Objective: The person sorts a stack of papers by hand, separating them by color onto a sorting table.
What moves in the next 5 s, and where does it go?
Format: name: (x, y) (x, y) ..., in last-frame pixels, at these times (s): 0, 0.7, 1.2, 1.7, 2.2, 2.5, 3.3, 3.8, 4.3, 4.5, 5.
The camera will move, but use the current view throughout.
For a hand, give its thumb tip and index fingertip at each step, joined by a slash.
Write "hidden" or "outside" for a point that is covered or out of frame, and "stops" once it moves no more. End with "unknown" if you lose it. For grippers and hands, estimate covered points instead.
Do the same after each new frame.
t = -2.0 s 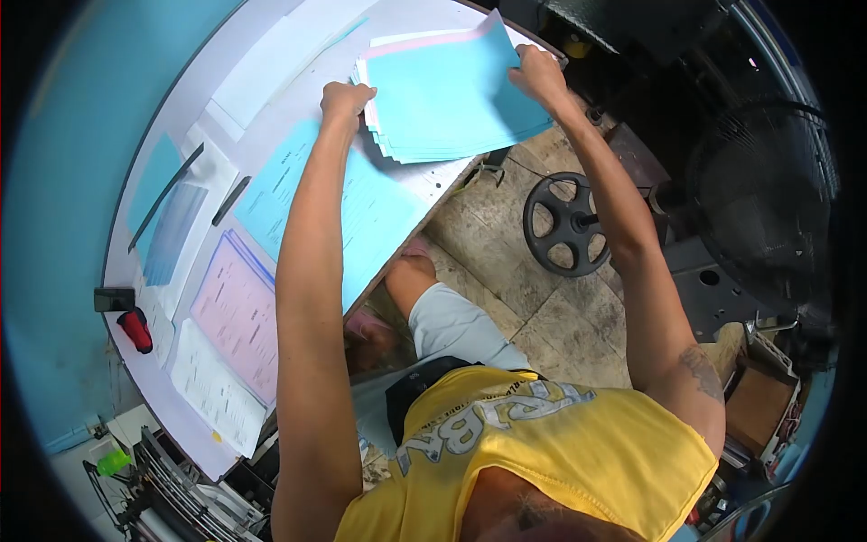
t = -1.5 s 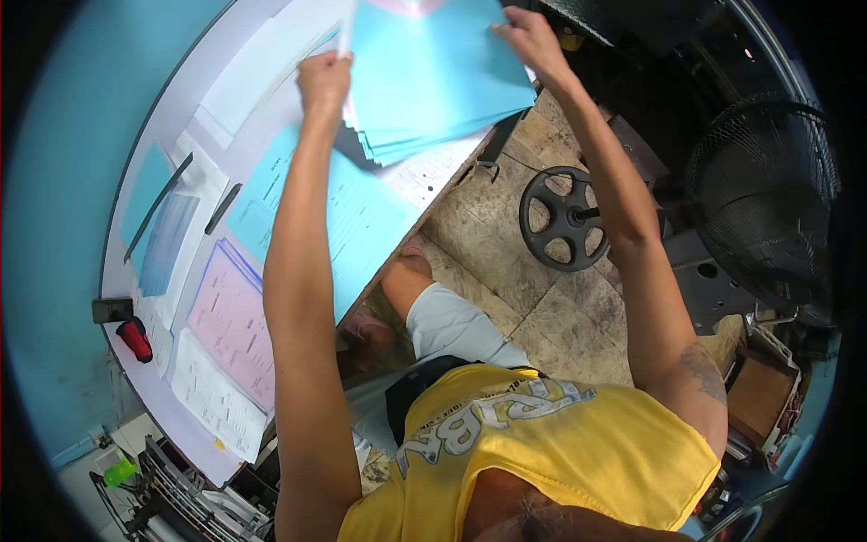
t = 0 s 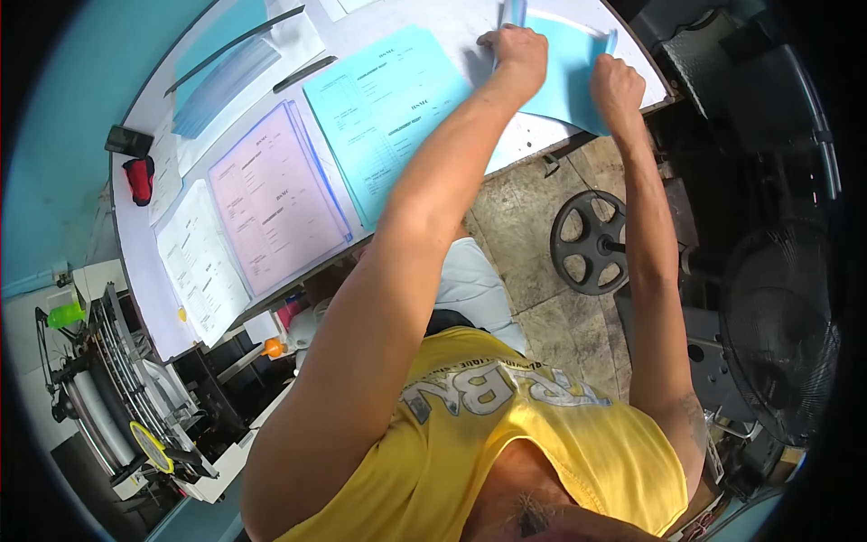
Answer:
hand-sized stack of collated papers with blue top sheet: (564, 75) (585, 25) (575, 30) (570, 52) (561, 82) (566, 100) (585, 57) (585, 66) (557, 60) (546, 73) (561, 73)
left hand: (524, 55)/(518, 36) (510, 6)/outside outside (517, 12)/(486, 24) (521, 56)/(511, 58) (535, 67)/(521, 51) outside (565, 7)/(548, 12) (505, 18)/(497, 34) (492, 21)/(491, 37) (524, 42)/(511, 32)
right hand: (601, 68)/(607, 70) (655, 62)/(696, 37) (634, 57)/(651, 34) (610, 69)/(620, 73) (599, 86)/(603, 69) (598, 77)/(608, 66) (679, 42)/(676, 19) (643, 63)/(659, 35) (608, 96)/(611, 81) (608, 103)/(613, 79) (597, 68)/(607, 60)

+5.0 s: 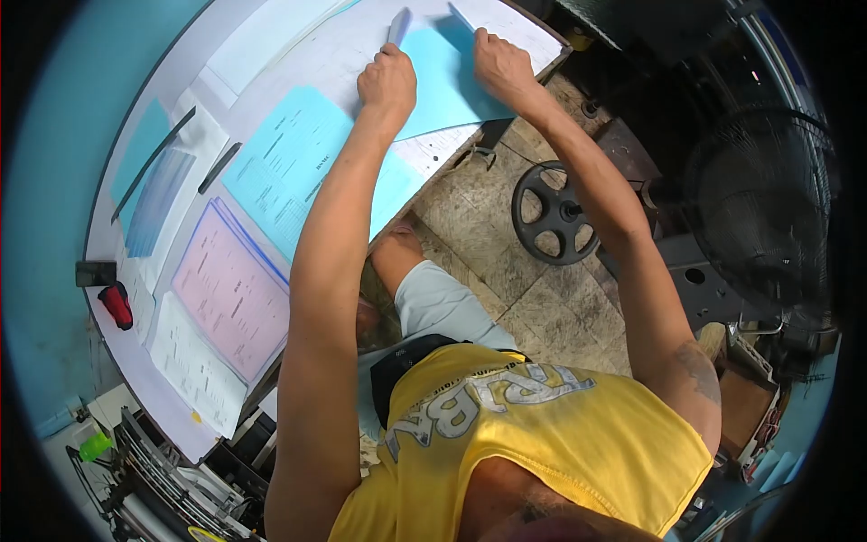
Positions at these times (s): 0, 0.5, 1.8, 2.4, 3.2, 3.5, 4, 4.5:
hand-sized stack of collated papers with blue top sheet: (444, 75) (444, 39) (459, 85) (455, 74) (452, 43) (376, 105) (168, 326) (188, 288)
left hand: (397, 61)/(384, 56) (375, 40)/(365, 29) (411, 88)/(398, 77) (400, 43)/(388, 37) (411, 35)/(397, 24) (301, 49)/outside (149, 364)/(135, 342) (176, 335)/(164, 325)
right hand: (478, 54)/(485, 41) (526, 34)/(530, 11) (487, 60)/(493, 65) (491, 26)/(495, 16) (505, 36)/(511, 15) unknown

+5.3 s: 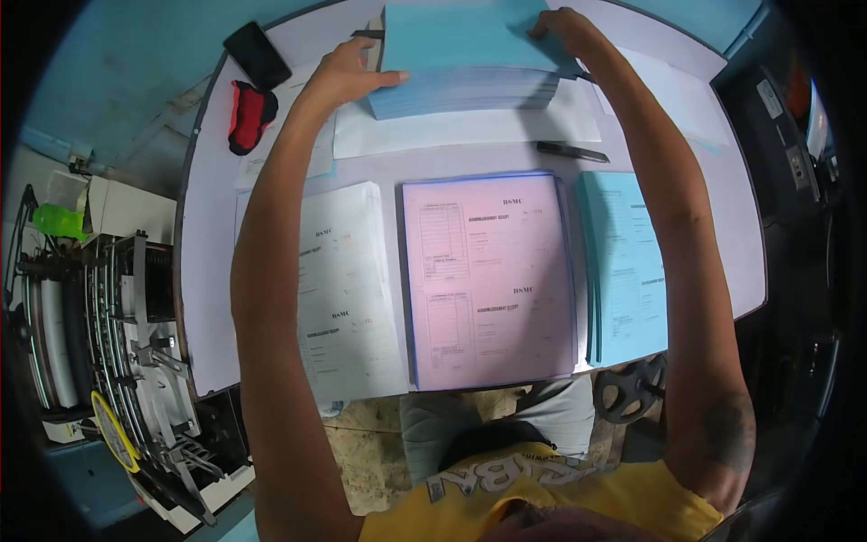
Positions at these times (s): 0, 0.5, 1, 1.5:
long dark metal ruler: (368, 34) (368, 34) (599, 81) (765, 199)
left hand: (400, 73)/(366, 44) (414, 83)/(395, 55) (419, 85)/(398, 60) (416, 83)/(394, 48)
right hand: (531, 27)/(529, 32) (514, 16)/(515, 21) (594, 66)/(596, 73) (796, 260)/(788, 266)

